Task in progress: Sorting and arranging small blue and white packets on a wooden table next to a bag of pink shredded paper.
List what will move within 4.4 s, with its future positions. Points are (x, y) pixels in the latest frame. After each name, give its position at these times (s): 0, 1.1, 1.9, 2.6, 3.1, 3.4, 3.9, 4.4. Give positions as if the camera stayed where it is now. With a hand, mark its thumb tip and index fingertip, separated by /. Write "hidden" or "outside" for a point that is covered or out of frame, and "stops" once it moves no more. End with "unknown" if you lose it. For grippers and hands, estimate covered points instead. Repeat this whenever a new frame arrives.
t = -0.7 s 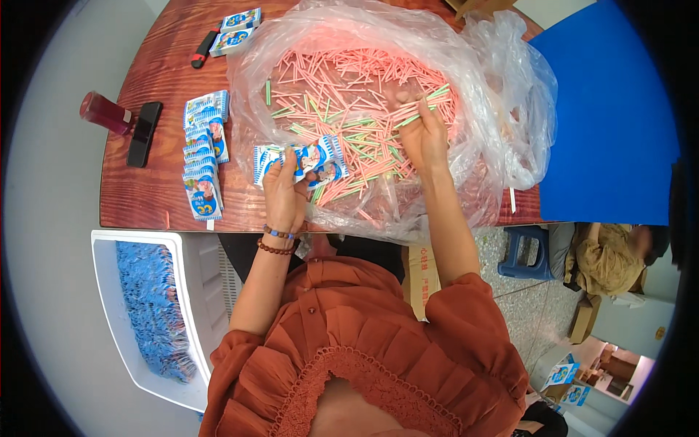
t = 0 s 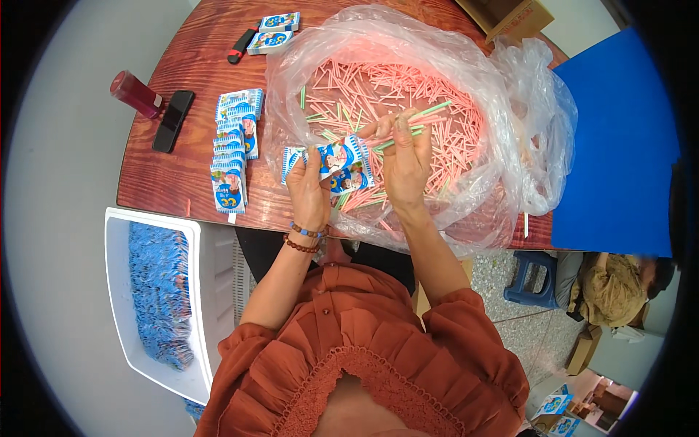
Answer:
blue and white packet: (334, 156) (337, 148) (297, 145) (271, 172) (242, 199) (234, 191) (231, 193) (230, 198)
bunch of pink and green sticks: (410, 122) (367, 130) hidden hidden hidden hidden hidden hidden
left hand: (312, 150)/(325, 151) (318, 144)/(334, 135) (274, 150)/(292, 137) (276, 174)/(279, 165) (242, 201)/(240, 197) (231, 192)/(214, 181) (251, 187)/(232, 174) (328, 163)/(327, 168)
right hand: (404, 121)/(395, 120) (377, 120)/(359, 95) (316, 151)/(310, 151) (282, 164)/(281, 162) (256, 188)/(260, 184) (363, 138)/(366, 136) (367, 159)/(374, 147) (356, 157)/(355, 149)

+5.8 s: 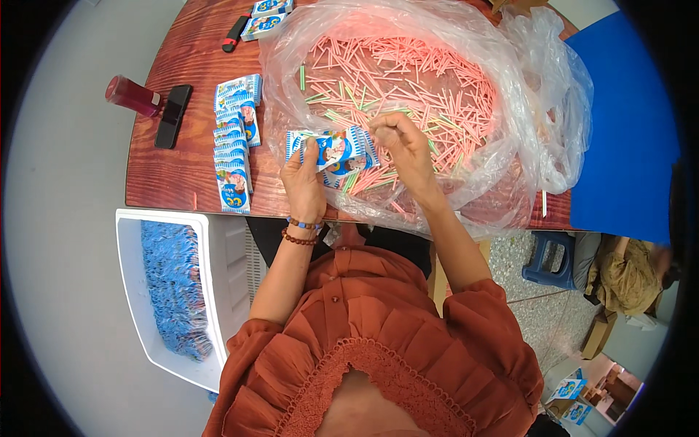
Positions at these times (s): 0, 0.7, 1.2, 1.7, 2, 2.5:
right hand: (375, 133)/(369, 134) (351, 168)/(344, 155) (364, 168)/(354, 161) (510, 99)/(506, 93) (486, 96)/(491, 91) (479, 100)/(483, 87)

